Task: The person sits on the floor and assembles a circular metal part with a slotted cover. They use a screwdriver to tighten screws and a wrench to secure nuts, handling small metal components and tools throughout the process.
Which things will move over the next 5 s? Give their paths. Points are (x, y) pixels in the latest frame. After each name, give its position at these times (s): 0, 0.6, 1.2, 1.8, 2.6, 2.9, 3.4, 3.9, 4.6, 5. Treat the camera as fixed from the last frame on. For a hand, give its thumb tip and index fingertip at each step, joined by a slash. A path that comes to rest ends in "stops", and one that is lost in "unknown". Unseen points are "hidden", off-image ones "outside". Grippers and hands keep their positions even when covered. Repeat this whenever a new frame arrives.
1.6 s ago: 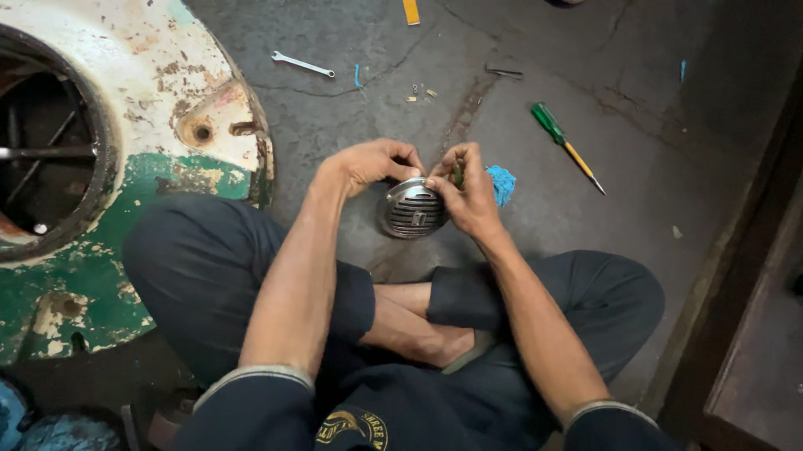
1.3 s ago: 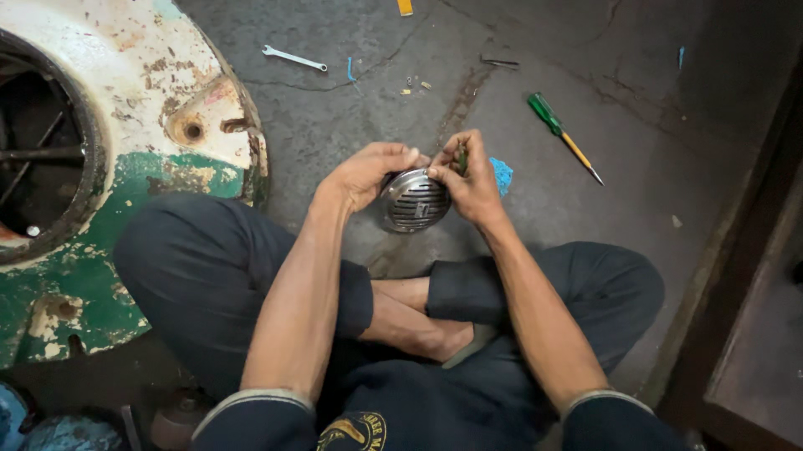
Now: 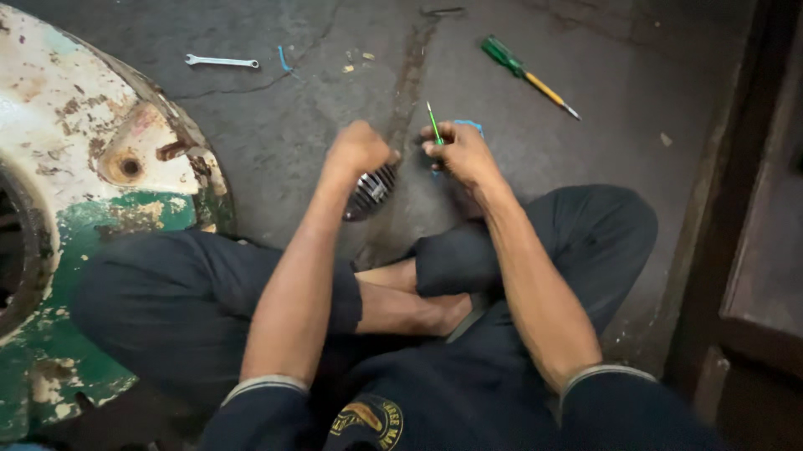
small green screwdriver: (435, 128) (413, 165) (418, 160) (418, 157) (417, 154) (416, 158) (426, 154) (419, 156) stops
left hand: (395, 155)/(378, 145) (390, 176)/(378, 164) (391, 176)/(381, 161) (389, 175)/(381, 163) (388, 172)/(376, 156) stops
right hand: (424, 143)/(420, 133) (421, 173)/(427, 160) (427, 162)/(433, 152) (420, 163)/(429, 147) (426, 148)/(441, 120) (427, 157)/(444, 125) (431, 147)/(451, 115) (424, 156)/(442, 128) stops

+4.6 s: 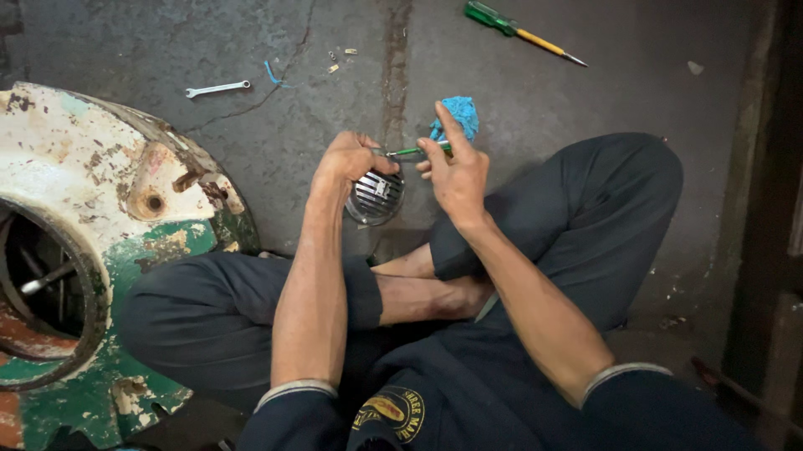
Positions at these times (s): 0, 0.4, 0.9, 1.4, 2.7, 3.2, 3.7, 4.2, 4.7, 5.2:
small green screwdriver: (419, 150) (417, 150) (417, 156) (411, 151) (398, 134) stops
left hand: (393, 169)/(381, 153) (393, 169)/(381, 155) (392, 170)/(382, 155) (392, 172)/(383, 159) (381, 158)/(378, 151) stops
right hand: (426, 148)/(440, 111) (425, 148)/(442, 111) (419, 161)/(435, 158) (415, 148)/(417, 130) (397, 132)/(409, 87) (393, 139)/(395, 93) (396, 137)/(398, 97) (399, 138)/(400, 94) (400, 134)/(404, 99) (396, 139)/(398, 94)

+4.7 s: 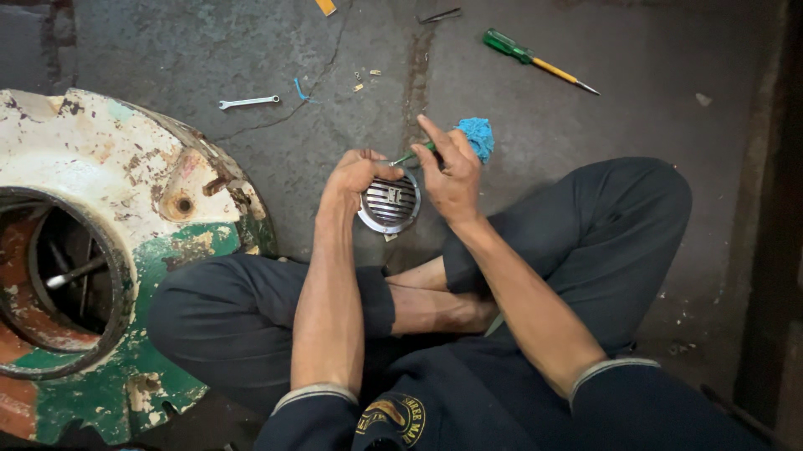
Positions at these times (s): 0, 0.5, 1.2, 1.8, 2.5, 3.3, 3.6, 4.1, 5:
round metal horn with slotted cover: (388, 199) (388, 197) (389, 200) (388, 201) (393, 203) (398, 204) (401, 205) (399, 204) (404, 188)
small green screwdriver: (415, 153) (414, 150) (409, 154) (408, 160) (402, 161) (406, 165) (410, 167) (412, 160) (513, 71)
left hand: (399, 172)/(390, 162) (399, 171)/(388, 161) (400, 172)/(396, 166) (399, 172)/(395, 164) (410, 180)/(398, 170) (410, 180)/(399, 169) (415, 184)/(401, 171) (415, 181)/(400, 169) (419, 215)/(406, 163)
right hand: (418, 150)/(423, 117) (414, 154)/(419, 112) (418, 155)/(418, 112) (416, 150)/(417, 126) (437, 166)/(404, 150) (435, 167)/(429, 150) (444, 171)/(442, 159) (421, 171)/(425, 155) (506, 82)/(515, 73)

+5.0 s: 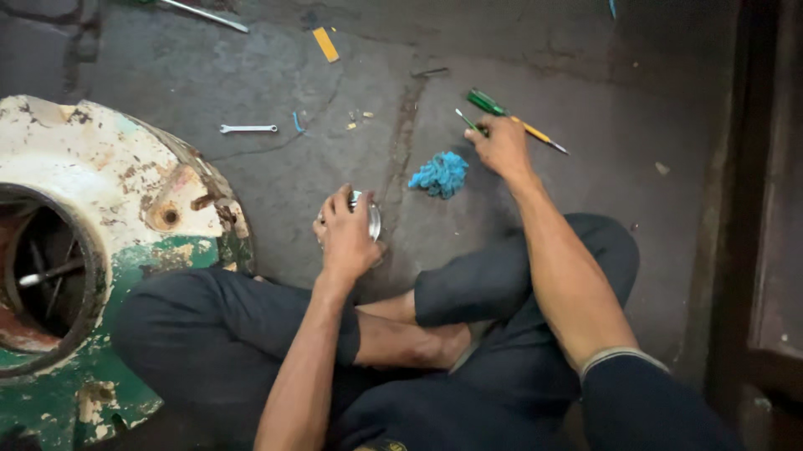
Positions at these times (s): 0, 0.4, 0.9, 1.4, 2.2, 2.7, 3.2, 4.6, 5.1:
round metal horn with slotted cover: (364, 219) (392, 212) (366, 216) (358, 216) (348, 221) (357, 216) (366, 211) stops
small green screwdriver: (473, 125) (476, 117) (479, 116) (474, 117) (476, 116) (480, 122) (476, 123) (489, 126) (489, 126)
left hand: (376, 246)/(368, 196) (390, 204)/(377, 175) (337, 200)/(343, 194) (323, 198)/(326, 197) (328, 207)/(313, 200) (366, 234)/(351, 190) (365, 216)/(361, 190) (367, 220)/(366, 192) (377, 225)/(363, 189)
right hand: (466, 134)/(476, 127) (474, 126)/(483, 121) (475, 126)/(483, 117) (473, 126)/(481, 116) (479, 124)/(485, 116) (483, 130)/(487, 122) (484, 136)/(487, 119) (389, 108)/(385, 106) (398, 117)/(391, 114)

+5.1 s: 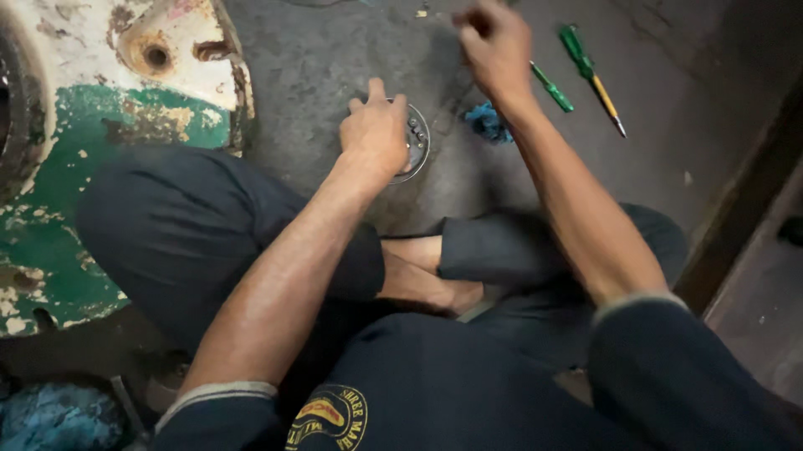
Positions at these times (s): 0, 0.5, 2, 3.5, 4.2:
round metal horn with slotted cover: (400, 140) (408, 143) (374, 127) (390, 134) (395, 134)
small silver wrench: hidden hidden outside (478, 133) (471, 164)
small metal nut: (457, 20) (433, 136) hidden hidden hidden
left hand: (403, 157)/(400, 107) (406, 165)/(404, 108) (410, 140)/(410, 114) (402, 186)/(423, 120) (406, 184)/(425, 122)
right hand: (469, 30)/(461, 23) (440, 131)/(437, 125) outside (467, 124)/(458, 121) (454, 159)/(459, 171)

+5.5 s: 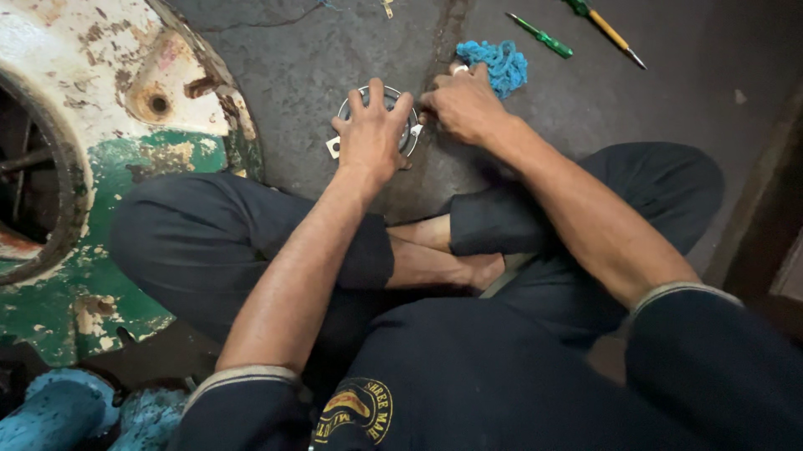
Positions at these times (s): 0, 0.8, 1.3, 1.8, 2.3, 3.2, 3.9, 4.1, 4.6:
small silver wrench: (420, 124) (430, 130) (429, 134) (422, 116) (432, 140) (427, 133) (429, 136) (432, 133) (427, 139)
left hand: (405, 167)/(407, 102) (407, 165)/(407, 103) (394, 153)/(410, 100) (402, 160)/(409, 97) (403, 166)/(408, 103) (403, 164)/(408, 100) (405, 162)/(415, 97) (408, 165)/(416, 96) (404, 158)/(416, 95)
right hand: (425, 116)/(428, 109) (438, 130)/(433, 124) (429, 138)/(434, 141) (434, 112)/(435, 111) (433, 143)/(432, 136) (424, 139)/(430, 145) (427, 141)/(434, 155) (431, 135)/(436, 141) (424, 141)/(431, 154)

